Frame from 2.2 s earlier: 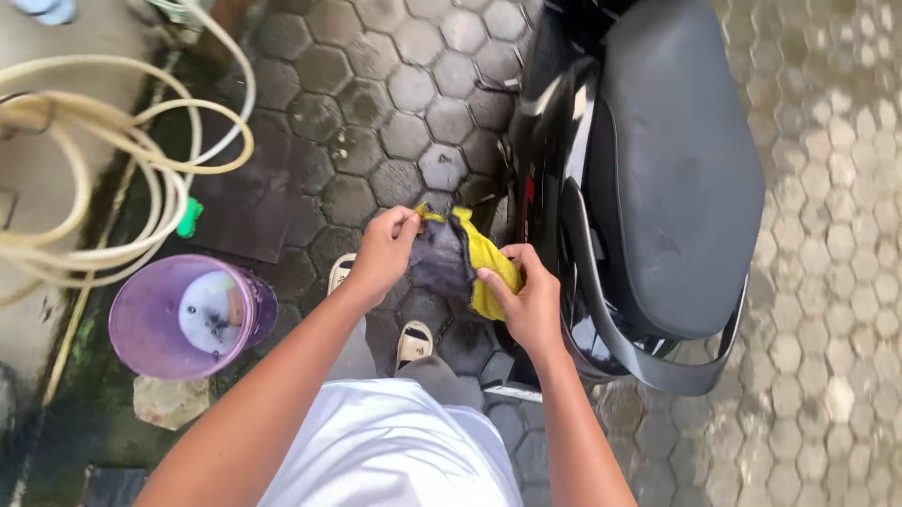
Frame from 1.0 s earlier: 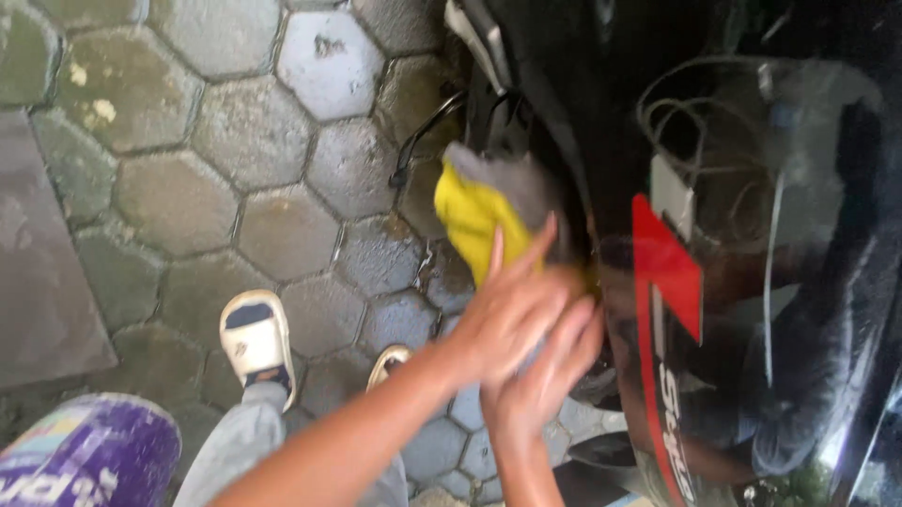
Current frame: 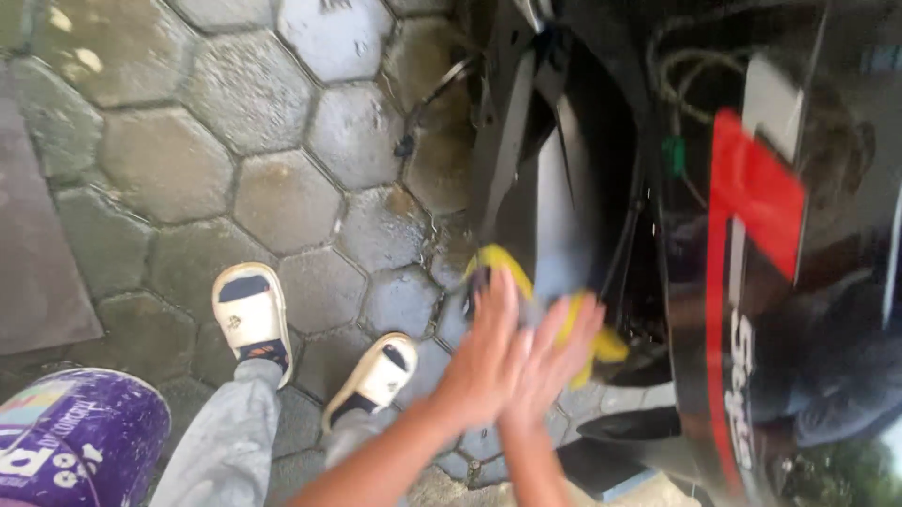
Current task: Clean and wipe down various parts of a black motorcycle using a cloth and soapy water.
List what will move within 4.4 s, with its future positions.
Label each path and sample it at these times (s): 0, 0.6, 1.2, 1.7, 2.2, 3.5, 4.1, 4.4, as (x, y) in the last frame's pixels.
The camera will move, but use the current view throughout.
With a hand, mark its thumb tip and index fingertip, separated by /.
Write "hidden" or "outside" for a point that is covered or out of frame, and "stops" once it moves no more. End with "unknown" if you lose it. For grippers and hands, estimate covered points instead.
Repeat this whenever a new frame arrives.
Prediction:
yellow and gray cloth: (536, 310) (535, 262) (521, 288) (557, 322) (490, 241) (512, 165) (544, 219) (557, 173)
left hand: (529, 344)/(520, 282) (559, 398)/(583, 339) (540, 302)/(532, 258) (503, 292)/(537, 280) (483, 232)/(471, 200) (551, 201)/(526, 143) (578, 258)/(534, 188) (595, 230)/(560, 150)
right hand: (513, 317)/(571, 298) (532, 336)/(571, 309) (518, 302)/(570, 266) (516, 335)/(513, 270) (507, 278)/(510, 230) (513, 286)/(524, 234) (509, 326)/(543, 285) (528, 328)/(560, 283)

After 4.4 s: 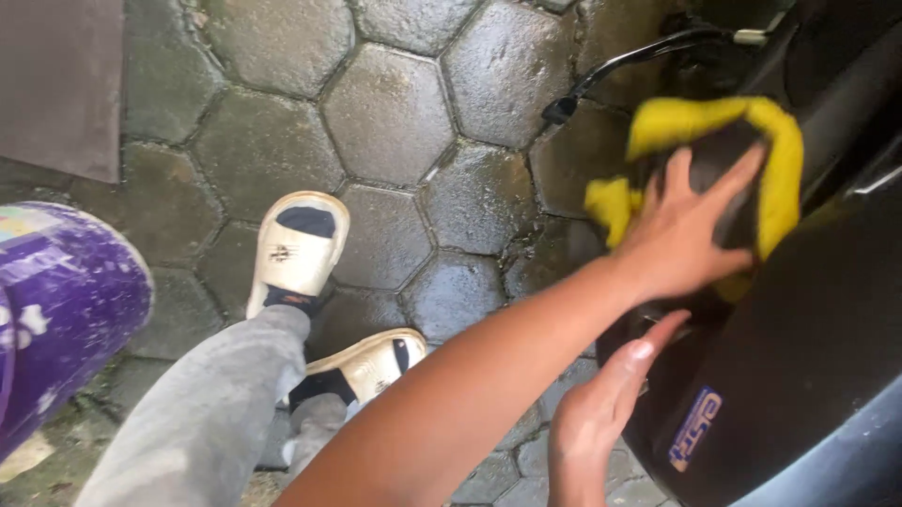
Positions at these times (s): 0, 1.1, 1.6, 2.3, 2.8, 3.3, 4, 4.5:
yellow and gray cloth: (712, 176) (619, 269) (616, 342) (577, 357) outside outside outside outside
left hand: (736, 268)/(730, 147) (645, 306)/(615, 245) (623, 368)/(637, 393) (567, 377)/(570, 396) outside outside outside outside
right hand: (638, 342)/(681, 310) (611, 421)/(626, 378) outside/(670, 483) (602, 501)/(632, 463) outside outside outside outside

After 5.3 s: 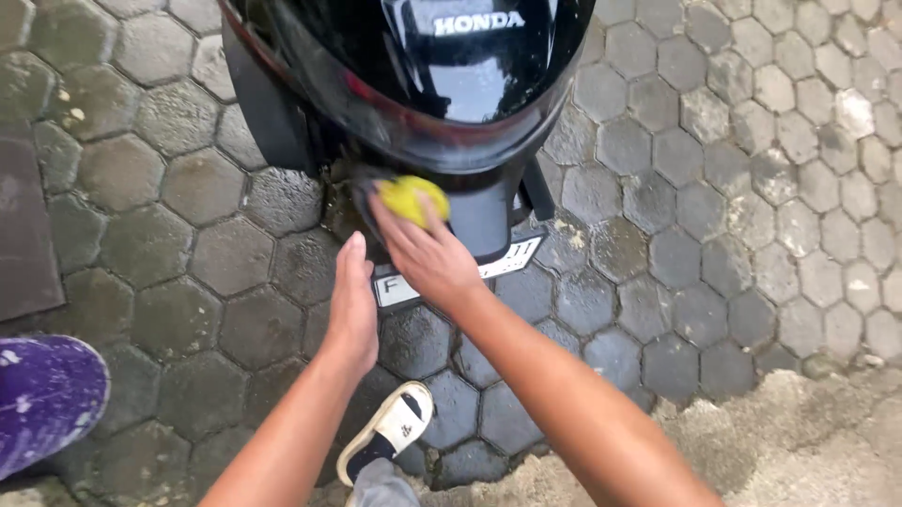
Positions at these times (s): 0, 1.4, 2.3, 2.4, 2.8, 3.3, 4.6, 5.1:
yellow and gray cloth: (406, 204) (523, 135) (544, 184) (551, 210) (506, 218) (530, 205) (521, 182) (577, 13)
left hand: (357, 244)/(363, 235) (519, 222)/(455, 151) (545, 149)/(471, 65) (537, 150)/(471, 64) (490, 239)/(437, 192) (479, 244)/(434, 192) (590, 182)/(584, 145) (600, 9)/outside
right hand: (406, 251)/(386, 206) (476, 182)/(486, 121) (547, 190)/(600, 149) (517, 223)/(580, 180) (494, 223)/(500, 203) (547, 223)/(550, 209) (529, 185)/(518, 171) (591, 61)/(583, 34)

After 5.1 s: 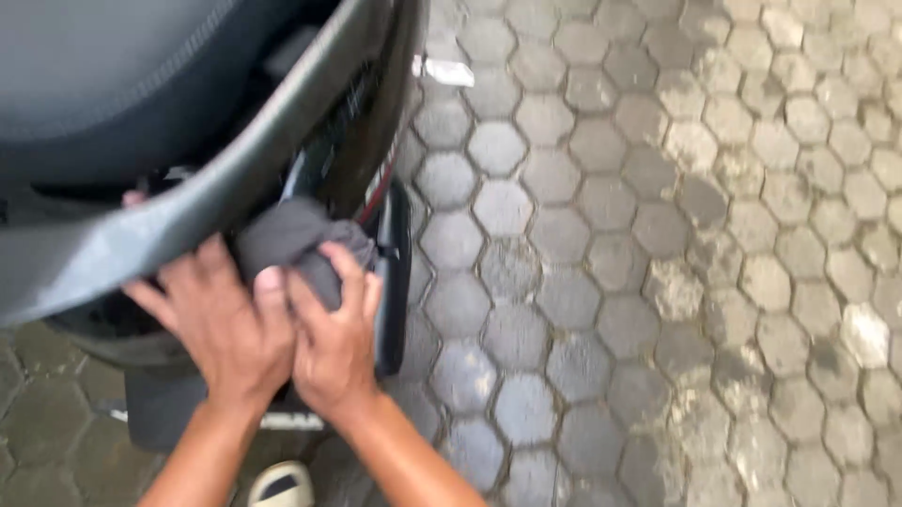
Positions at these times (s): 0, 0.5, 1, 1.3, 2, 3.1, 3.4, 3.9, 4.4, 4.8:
yellow and gray cloth: (303, 249) (399, 168) (399, 229) (409, 183) (308, 315) (342, 354) (371, 216) (314, 304) (205, 452) (185, 482)
left hand: (283, 273)/(189, 210) (334, 226)/(213, 178) (394, 272)/(300, 254) (448, 357)/(395, 350) (247, 420)/(165, 438) (365, 418)/(289, 438) (314, 410)/(222, 443) outside outside outside
right hand: (302, 307)/(301, 275) (351, 207)/(351, 190) (396, 279)/(367, 259) (397, 282)/(360, 258) (280, 402)/(238, 379) (343, 402)/(328, 394) (369, 250)/(369, 207) (374, 317)/(331, 367) (276, 434)/(220, 480) (257, 474)/outside

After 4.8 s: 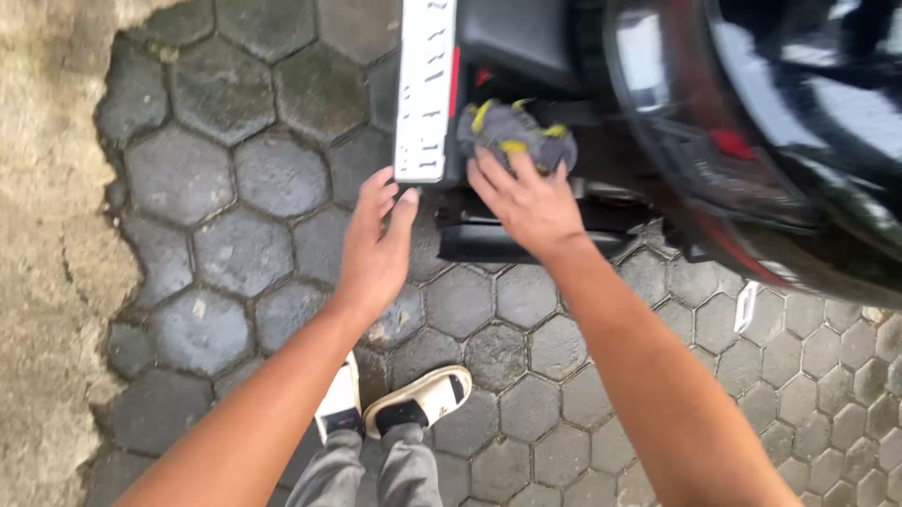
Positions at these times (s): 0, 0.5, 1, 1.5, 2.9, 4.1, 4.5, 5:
yellow and gray cloth: (516, 138) (460, 117) (436, 175) (507, 182) (585, 228) (416, 179) (485, 211) (602, 197)
left hand: (412, 198)/(393, 171) (385, 175)/(369, 153) (397, 205)/(374, 174) (407, 190)/(389, 161) (485, 258)/(494, 191) (380, 180)/(377, 155) (416, 165)/(420, 140) (446, 209)/(449, 144)
right hand: (504, 197)/(476, 164) (431, 169)/(418, 143) (415, 208)/(408, 175) (488, 185)/(510, 167) (569, 238)/(583, 224) (457, 231)/(419, 209) (485, 230)/(508, 205) (608, 207)/(610, 181)

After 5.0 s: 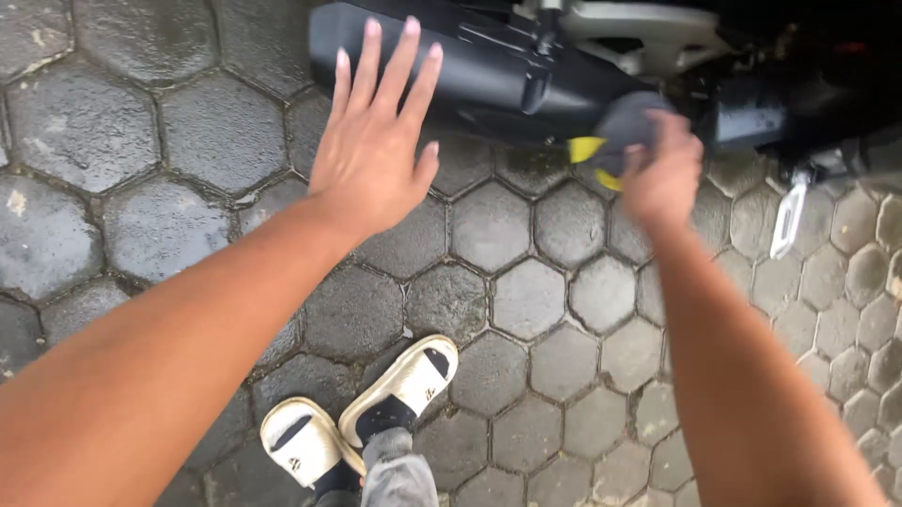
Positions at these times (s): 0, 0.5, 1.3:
yellow and gray cloth: (624, 138) (511, 56) (634, 106)
left hand: (431, 151)/(434, 44) (459, 180)/(457, 76) (491, 176)/(482, 152)
right hand: (631, 151)/(636, 115) (536, 119)/(523, 56) (617, 134)/(615, 82)

